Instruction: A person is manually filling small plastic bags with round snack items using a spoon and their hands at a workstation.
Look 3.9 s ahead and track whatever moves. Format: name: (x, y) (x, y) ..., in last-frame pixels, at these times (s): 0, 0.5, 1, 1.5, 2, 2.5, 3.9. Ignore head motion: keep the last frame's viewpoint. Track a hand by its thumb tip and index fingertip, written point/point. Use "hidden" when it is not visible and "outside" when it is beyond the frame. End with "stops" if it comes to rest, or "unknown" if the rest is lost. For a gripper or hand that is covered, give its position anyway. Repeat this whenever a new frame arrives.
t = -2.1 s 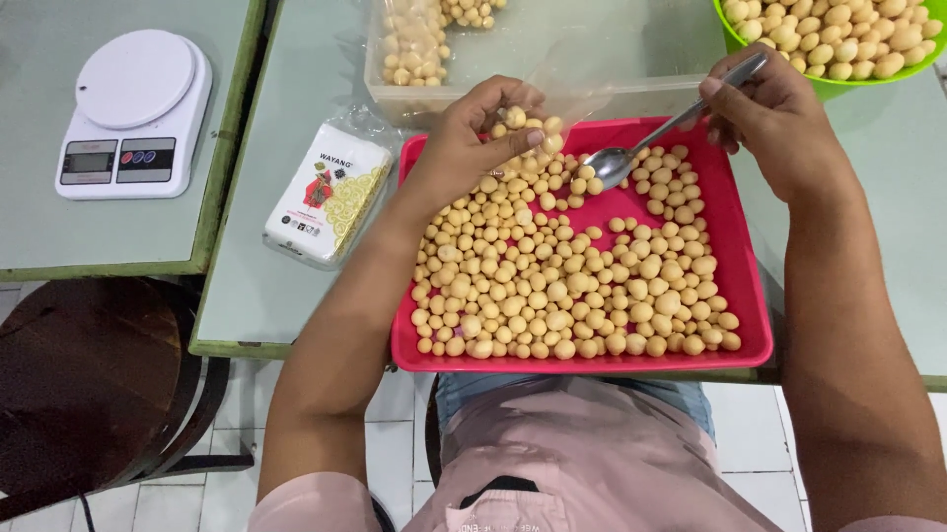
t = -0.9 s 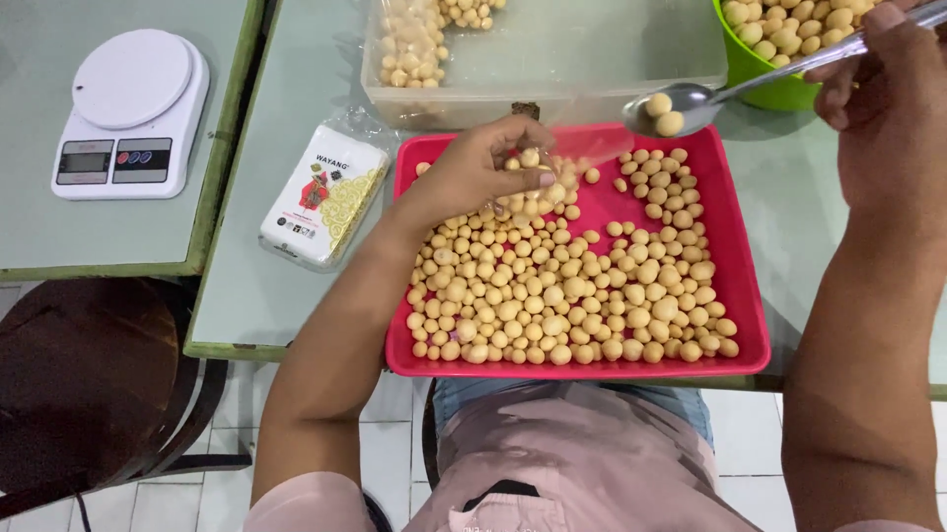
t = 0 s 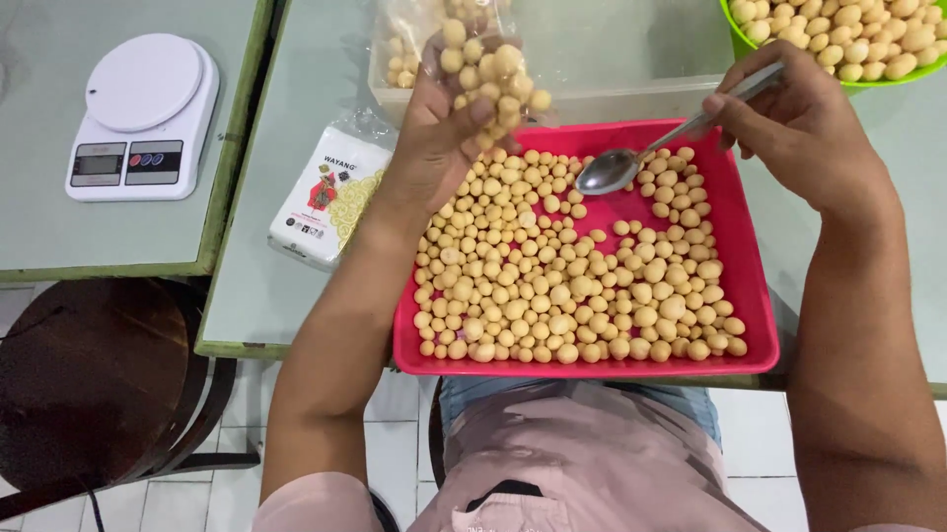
metal spoon: (669, 136) (661, 181) (663, 182) (679, 178) stops
small clear bag filled with snacks: (491, 81) (540, 118) (541, 128) (559, 176) (566, 186) (576, 168) (584, 179)
left hand: (492, 104)/(471, 27) (555, 153)/(546, 89) (550, 154)/(525, 52) (549, 142)/(581, 121) (565, 167)/(562, 159) (557, 151)/(574, 140) (554, 154)/(577, 129)
right hand: (712, 104)/(728, 92) (733, 141)/(741, 148) (731, 146)/(737, 145) (615, 179)/(600, 159) (612, 159)/(598, 150) (629, 137)/(613, 130) (626, 139)/(604, 124)

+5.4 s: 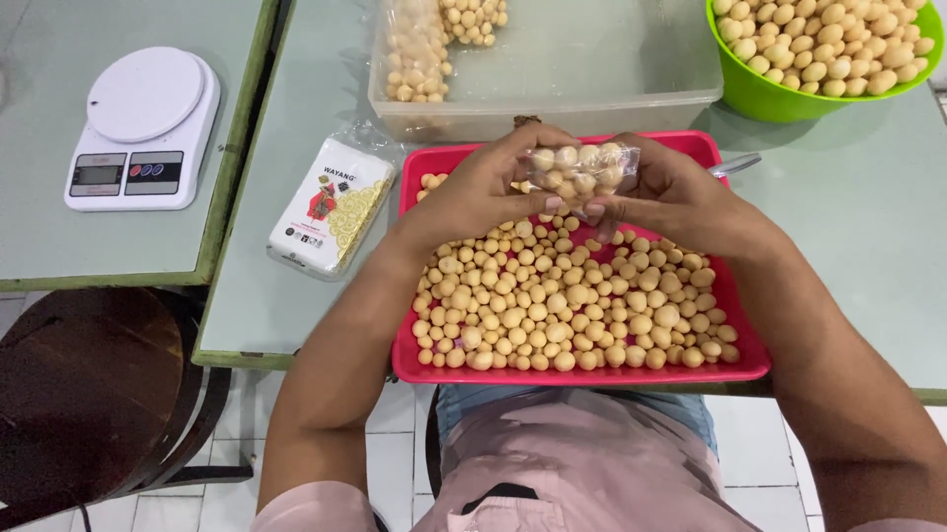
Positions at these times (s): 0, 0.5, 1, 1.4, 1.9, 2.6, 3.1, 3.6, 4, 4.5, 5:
small clear bag filled with snacks: (579, 170) (580, 174) (575, 172) (571, 174) (558, 206) (526, 6) (462, 6) (469, 6) (472, 5) (466, 14) (484, 31)
left hand: (559, 201)/(576, 138) (558, 201)/(574, 153) (554, 212)/(571, 143) (547, 179)/(563, 139) (559, 184)/(566, 184) (559, 198)/(553, 189) (561, 201)/(564, 183) (561, 204)/(559, 190) (561, 204)/(567, 178) (562, 202)/(559, 189) (486, 112)/(492, 91)
right hand: (597, 205)/(580, 173) (597, 209)/(580, 175) (597, 198)/(586, 178) (598, 199)/(581, 187) (587, 187)/(577, 171) outside outside/(479, 0) outside outside outside (563, 42)/(567, 35)

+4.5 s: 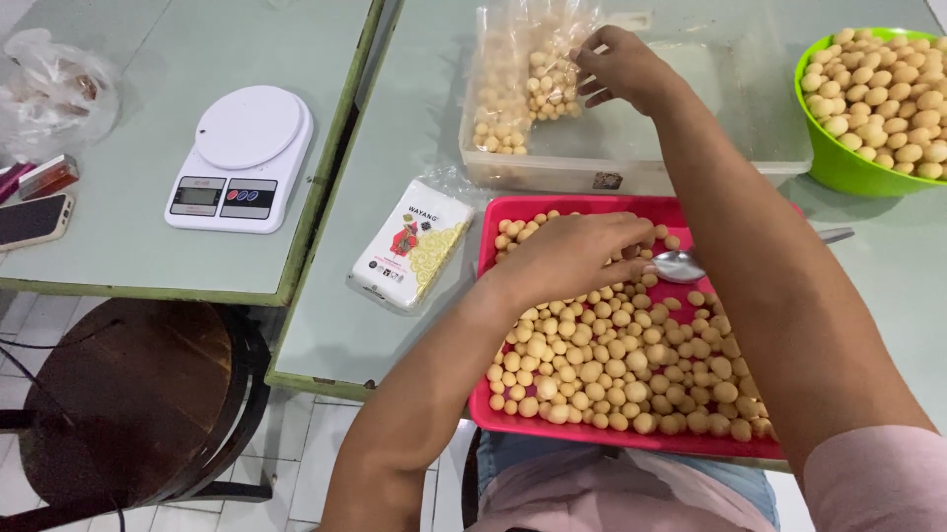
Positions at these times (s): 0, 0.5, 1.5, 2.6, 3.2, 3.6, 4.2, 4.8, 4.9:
small clear bag filled with snacks: (553, 80) (570, 101) stops
Wayang pack of plastic bags: (413, 244) (413, 244) (447, 226) (649, 245) (600, 239) (586, 246) (409, 272) (415, 282) (415, 282)
small clear plastic bag: hidden hidden hidden (764, 250) (719, 236) (755, 214) (790, 188) (739, 211) (721, 188)
left hand: (654, 268)/(647, 253) (596, 182)/(598, 161) (498, 249)/(440, 155) (662, 297)/(770, 226) (625, 290)/(694, 196) (623, 301)/(658, 193) (458, 282)/(424, 194) (738, 338)/(738, 231) (742, 240)/(709, 207)
right hand: (569, 50)/(581, 61) (660, 117)/(662, 111) (754, 253)/(729, 238) (751, 254)/(727, 269) (780, 243)/(778, 243) (877, 188)/(873, 198) (918, 158)/(916, 174) (839, 184)/(826, 198) (807, 196)/(804, 205)

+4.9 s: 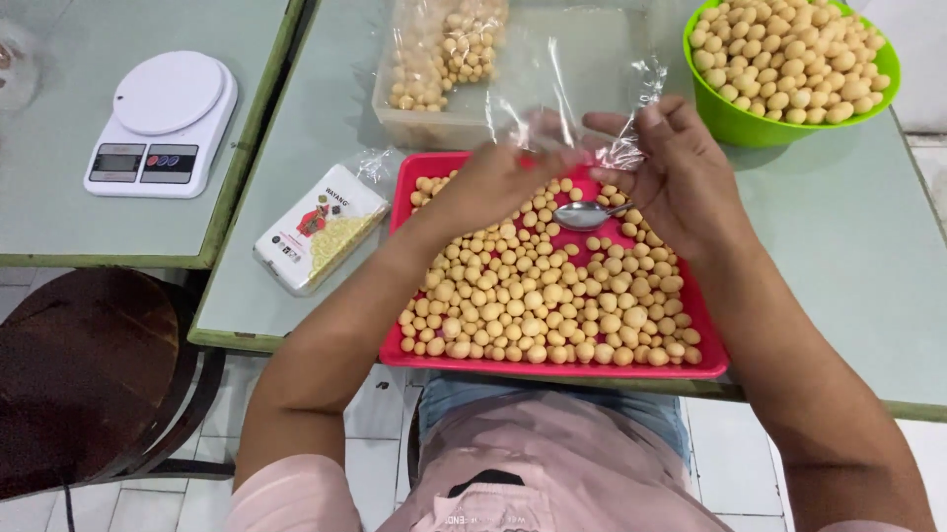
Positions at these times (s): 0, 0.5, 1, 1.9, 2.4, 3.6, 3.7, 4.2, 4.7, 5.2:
small clear plastic bag: (574, 111) (551, 186) (543, 196) (569, 158) (563, 160) (536, 153) (553, 185) (543, 194) (541, 193) (535, 179)
left hand: (580, 153)/(576, 136) (533, 143)/(543, 142) (547, 180)/(521, 211) (535, 178)/(527, 178) (525, 161)/(531, 138) (570, 207)/(515, 66) (565, 257)/(571, 125) (541, 222)/(568, 158) (539, 227)/(563, 164) (535, 212)/(549, 152)
right hand: (646, 114)/(647, 125) (564, 237)/(564, 190) (574, 198)/(580, 138) (614, 143)/(624, 146) (602, 160)/(599, 154) (591, 165)/(558, 159) (576, 187)/(540, 156) (576, 194)/(527, 175) (583, 189)/(530, 186) (648, 185)/(592, 170)

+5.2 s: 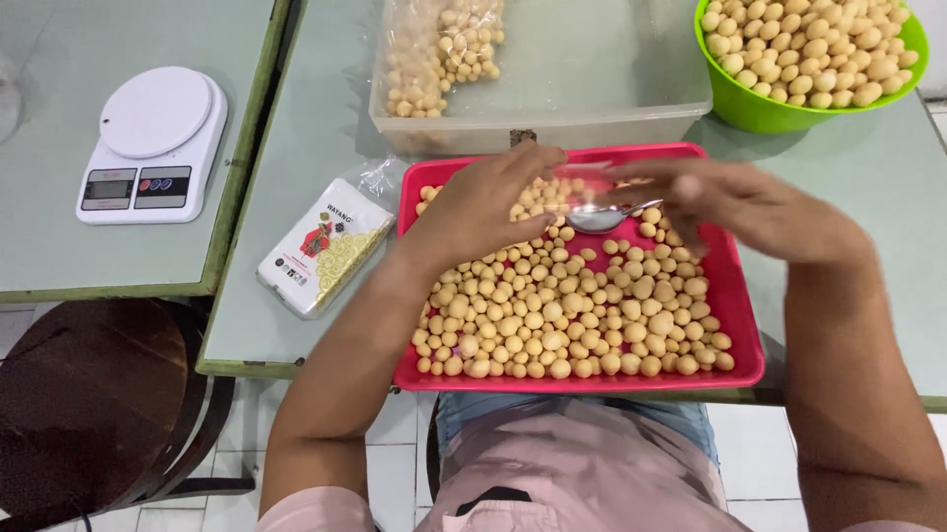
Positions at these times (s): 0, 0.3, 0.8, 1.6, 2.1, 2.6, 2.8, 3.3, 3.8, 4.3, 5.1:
metal spoon: (651, 204) (651, 204) (656, 202) (585, 165) (494, 229) (600, 263) (514, 340) (570, 283) (807, 312) (678, 290) (552, 278)
small clear plastic bag: (550, 189) (535, 186) (519, 188) (485, 157) (450, 135) (461, 141) (465, 141) (469, 142) (476, 147) stops
left hand: (551, 222)/(562, 157) (547, 231)/(549, 146) (541, 213)/(523, 139) (514, 167)/(472, 98) (477, 143)/(413, 89) (492, 151)/(433, 94) (493, 150)/(439, 94) (496, 152)/(443, 90) (503, 152)/(450, 90) (503, 158)/(456, 90) (501, 160)/(454, 92)
right hand: (678, 194)/(612, 177) (778, 121)/(780, 133) (711, 167)/(732, 215) (647, 135)/(627, 143) (531, 243)/(501, 233) (699, 262)/(660, 258) (596, 348)/(558, 353) (643, 281)/(609, 284) (857, 256)/(817, 282) (760, 254)/(715, 268) (609, 277)/(577, 278)

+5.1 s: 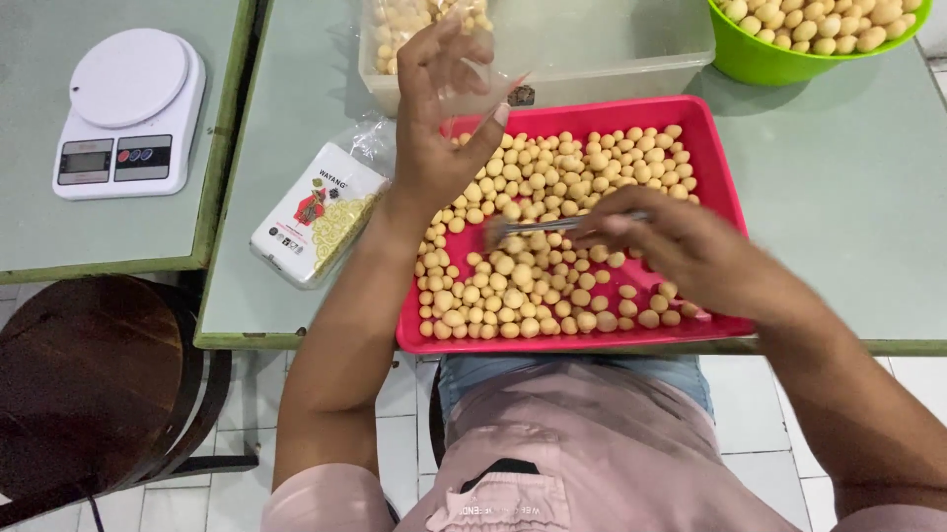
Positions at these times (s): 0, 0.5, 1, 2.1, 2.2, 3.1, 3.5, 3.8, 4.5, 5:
metal spoon: (562, 225) (800, 185) (605, 194) (737, 177) (758, 170) (591, 189) (607, 138) (618, 142) (730, 100) (710, 62)
small clear plastic bag: (479, 89) (484, 88) (485, 89) (485, 88) (486, 91) (493, 87) (487, 89) (505, 98) (528, 132) (549, 139)
left hand: (504, 107)/(454, 28) (505, 106)/(458, 24) (499, 109)/(458, 29) (510, 109)/(462, 31) (509, 107)/(463, 30) (509, 112)/(466, 27) (515, 115)/(472, 33) (533, 129)/(499, 46) (546, 168)/(534, 88) (554, 177)/(549, 109)
right hand: (617, 227)/(583, 231) (919, 163)/(864, 189) (651, 207)/(626, 211) (814, 205)/(784, 185) (872, 168)/(825, 167) (627, 127)/(609, 158) (697, 74)/(672, 99) (706, 80)/(680, 105) (879, 11)/(832, 45) (866, 5)/(820, 21)

